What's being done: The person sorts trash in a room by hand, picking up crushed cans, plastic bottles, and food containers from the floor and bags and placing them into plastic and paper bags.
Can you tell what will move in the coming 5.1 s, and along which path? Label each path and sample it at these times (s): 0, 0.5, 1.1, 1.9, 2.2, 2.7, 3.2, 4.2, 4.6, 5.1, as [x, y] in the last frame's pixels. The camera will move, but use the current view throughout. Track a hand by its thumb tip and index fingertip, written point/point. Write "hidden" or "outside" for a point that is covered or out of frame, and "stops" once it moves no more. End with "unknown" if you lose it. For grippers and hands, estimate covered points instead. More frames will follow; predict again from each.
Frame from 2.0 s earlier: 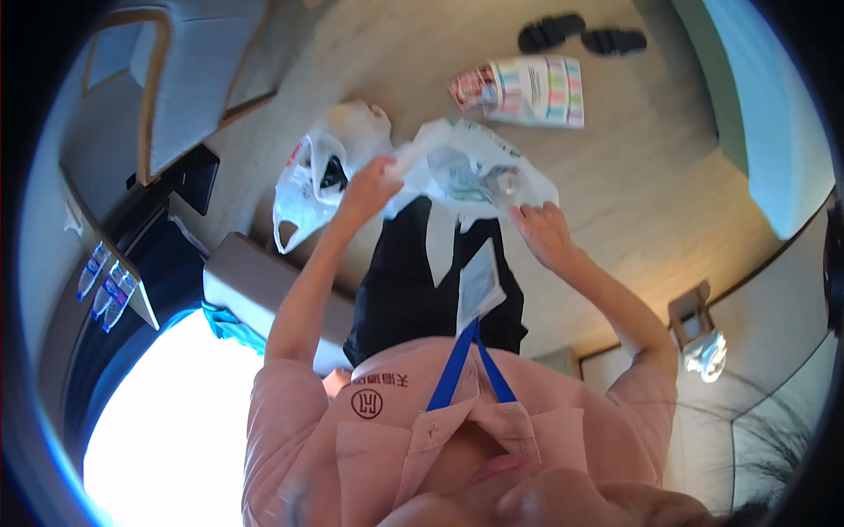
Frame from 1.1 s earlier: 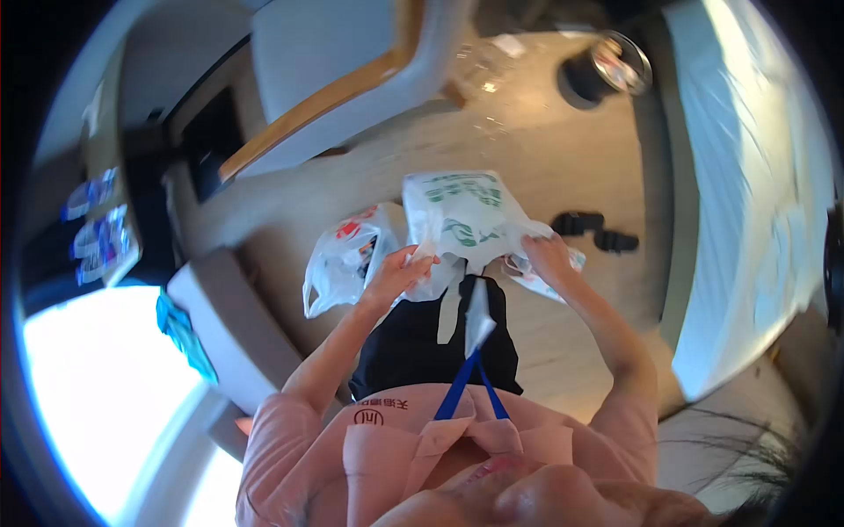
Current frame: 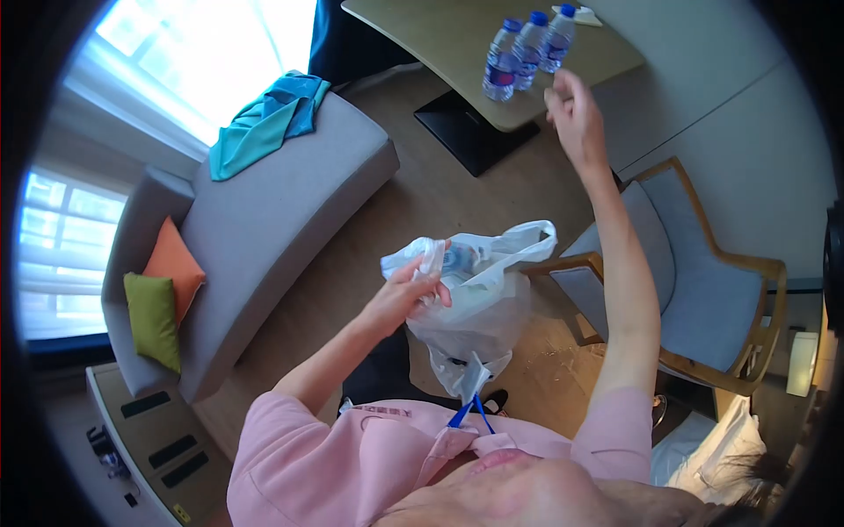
white plastic bag with green print: [472, 296] [357, 166] [426, 94] [446, 51] [444, 45] [389, 54] [405, 241] [490, 465] [489, 451] [490, 432]
water bottle with blue cap: [500, 62] [469, 61] hidden hidden hidden hidden hidden hidden hidden hidden
water bottle with blue cap: [527, 53] [527, 53] [529, 52] [422, 104] [425, 97] hidden hidden hidden hidden hidden
water bottle with blue cap: [557, 40] [557, 40] [557, 40] [557, 34] [513, 41] [389, 170] hidden hidden hidden hidden
left hand: [438, 274]/[447, 250] [343, 153]/[356, 139] [384, 70]/[393, 65] [408, 35]/[408, 39] [412, 32]/[410, 37] [363, 54]/[388, 56] [347, 236]/[366, 239] [484, 461]/[490, 450] [474, 456]/[474, 452] [487, 447]/[482, 451]
right hand: [548, 97]/[558, 77] [487, 29]/[502, 28] [520, 17]/[534, 1] outside outside [393, 159]/[405, 143] [360, 222]/[364, 223] outside [528, 462]/[535, 461] [503, 423]/[514, 415]

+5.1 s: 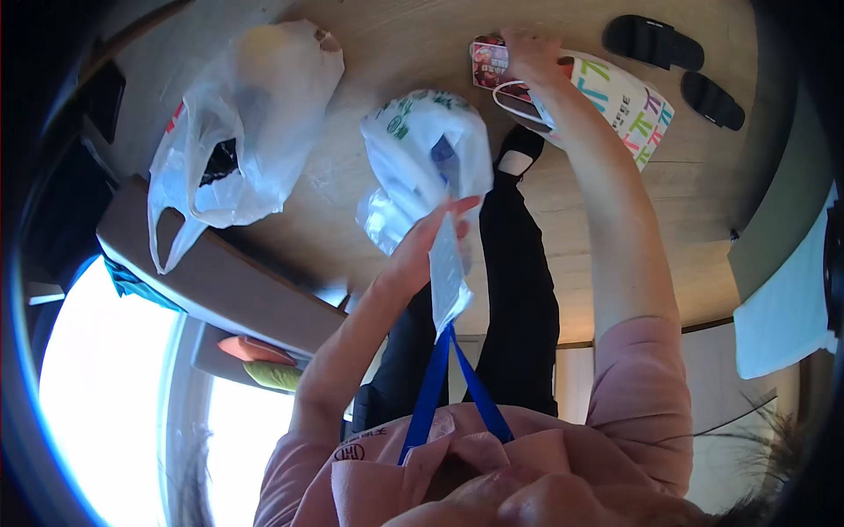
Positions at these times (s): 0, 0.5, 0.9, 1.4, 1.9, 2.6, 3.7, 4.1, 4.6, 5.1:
white plastic bag with green print: [425, 158] [439, 129] [484, 135] [589, 164] [652, 226] [605, 243] [589, 220] [592, 214] [578, 215] [582, 193]
white paper bag with colorful print: [604, 105] [622, 129] [662, 168] [675, 174] [699, 202] [690, 203] [675, 195] [685, 208] [677, 221] [674, 201]
red-label bottle with yellow cap: hidden [557, 110] [605, 155] [652, 211] [651, 212] [689, 302] [594, 203] hidden hidden hidden
water bottle with blue cap: hidden hidden hidden hidden hidden [660, 202] [595, 154] [659, 328] [564, 200] [556, 171]
left hand: [452, 205]/[475, 206] [504, 155]/[515, 169] [546, 188]/[547, 187] [654, 232]/[624, 238] [654, 284]/[638, 293] [597, 241]/[585, 244] [584, 221]/[583, 220] [571, 199]/[562, 225] [546, 221]/[550, 223] [573, 239]/[567, 225]
right hand: [510, 61]/[507, 25] [606, 163]/[601, 137] [676, 171]/[680, 149] [700, 185]/[704, 169] [653, 226]/[668, 215] [679, 338]/[701, 337] [606, 139]/[610, 124] [649, 360]/[674, 362] [576, 234]/[598, 229] [548, 191]/[561, 182]

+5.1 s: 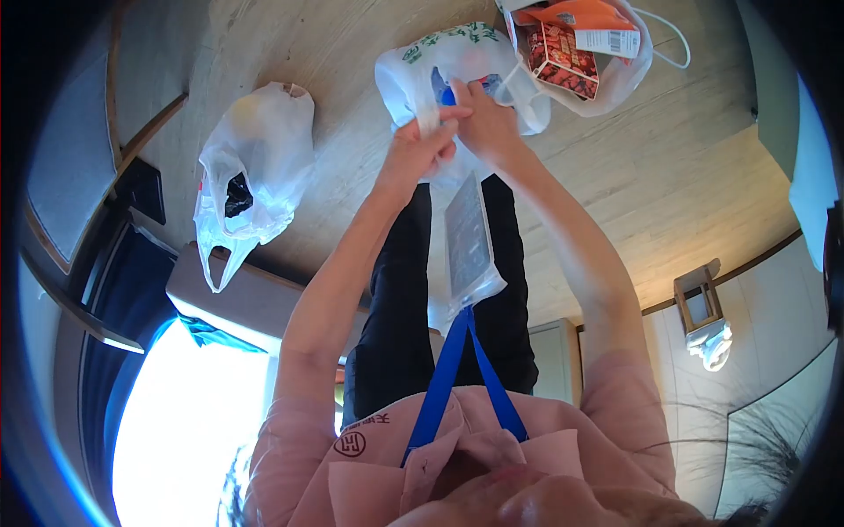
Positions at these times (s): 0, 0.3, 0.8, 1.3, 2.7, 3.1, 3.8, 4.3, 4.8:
white plastic bag with green print: [448, 86] [445, 69] [444, 53] [446, 41] [461, 62] [441, 74] [458, 47] [467, 34] [457, 27]
white paper bag with colorful print: [578, 50] [569, 29] [560, 45] [587, 35] [587, 24] [570, 32] [587, 42] [583, 42] [578, 49]
green-label bottle with yellow cap: hidden hidden hidden hidden [605, 103] [565, 79] [497, 49] [483, 39] [468, 37]
left hand: [458, 124]/[468, 121] [526, 63]/[526, 88] [522, 79]/[519, 62] [516, 57]/[515, 53] [447, 110]/[452, 99] [438, 127]/[444, 121] [566, 83]/[556, 66] [531, 64]/[531, 76] [521, 61]/[525, 74]
right hand: [454, 108]/[464, 96] [580, 40]/[573, 32] [501, 38]/[500, 38] [534, 25]/[539, 16] [626, 128]/[622, 81] [421, 97]/[425, 76] [531, 64]/[534, 58] [557, 43]/[550, 36] [531, 27]/[530, 26]

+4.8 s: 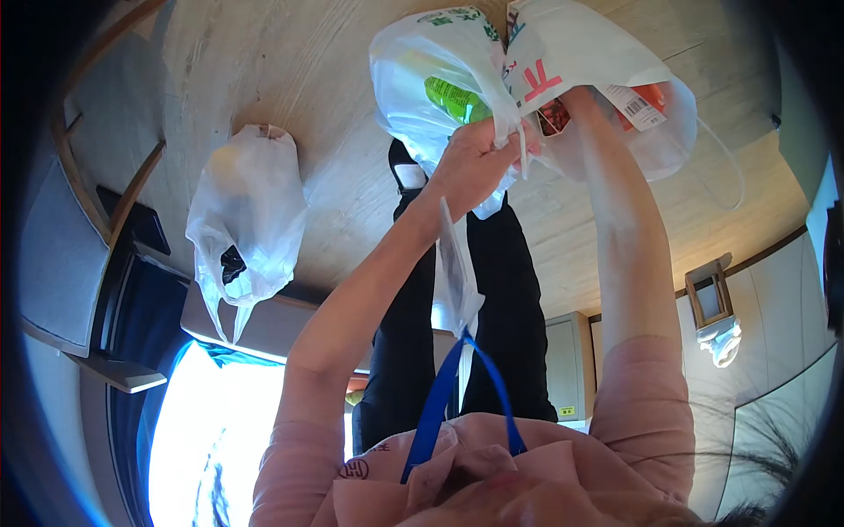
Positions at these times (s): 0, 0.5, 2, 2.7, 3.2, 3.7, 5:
white plastic bag with green print: [439, 86] [429, 100] [412, 477] outside outside [564, 515] [551, 526]
white paper bag with colorful print: [596, 86] [596, 109] [599, 474] outside [675, 488] [637, 439] [608, 482]
green-label bottle with yellow cap: [455, 100] [434, 122] [404, 477] hidden hidden hidden hidden
left hand: [526, 136]/[531, 149] [514, 156]/[515, 173] [469, 482]/[474, 466] outside outside/[575, 524] [560, 516]/[563, 504] [554, 525]/[556, 515]
right hand: [535, 42]/[533, 38] [562, 62]/[558, 58] [601, 518]/[611, 496] [540, 487]/[552, 494] [645, 438]/[659, 433] [628, 382]/[630, 368] [585, 446]/[587, 443]

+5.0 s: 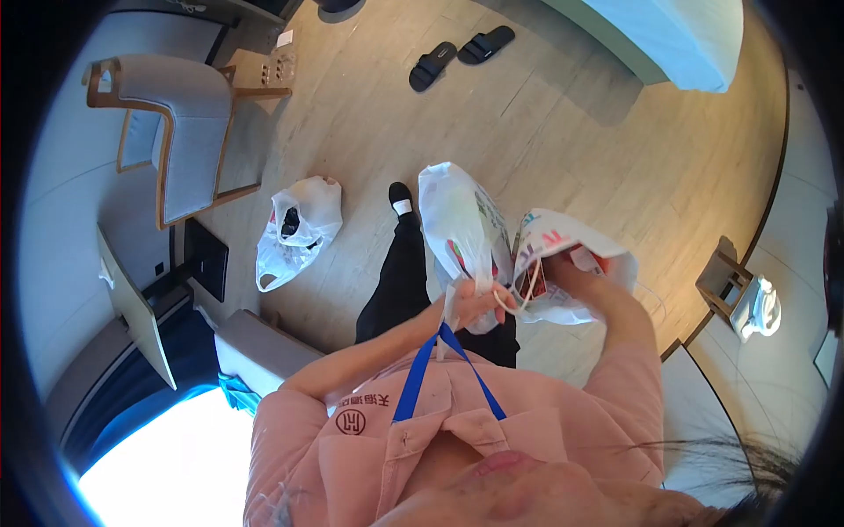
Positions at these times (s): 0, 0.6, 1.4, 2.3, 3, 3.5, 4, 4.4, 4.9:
white plastic bag with green print: [464, 231] [459, 208] [454, 180] [257, 112] [258, 66] [320, 107] [348, 146] [368, 166] [362, 169]
white paper bag with colorful print: [570, 263] [580, 238] [545, 158] [236, 77] [225, 84] [289, 132] [312, 179] [330, 202] [338, 204]
crushed red can: hidden hidden hidden [283, 79] [257, 60] [317, 110] [343, 144] [364, 172] [357, 170]
water bottle with blue cap: hidden hidden [601, 182] [315, 154] hidden hidden hidden hidden hidden
clear plastic clamshell food container: [278, 62] [278, 62] [278, 62] [278, 62] [278, 62] [278, 62] [276, 57] [305, 65] [316, 92]
left hand: [504, 295]/[512, 304] [490, 256]/[498, 269] [470, 220]/[485, 222] [266, 104]/[293, 99] [242, 97]/[248, 97] [279, 145]/[281, 137] [317, 177]/[328, 172] [346, 202]/[356, 197] [360, 211]/[363, 202]
right hand: [529, 258]/[514, 235] [552, 261]/[530, 243] [595, 220]/[604, 161] [307, 126]/[316, 102] [281, 12]/[280, 13] [299, 17]/[302, 9] [277, 27]/[270, 26] [299, 61]/[293, 50] [312, 79]/[315, 82]

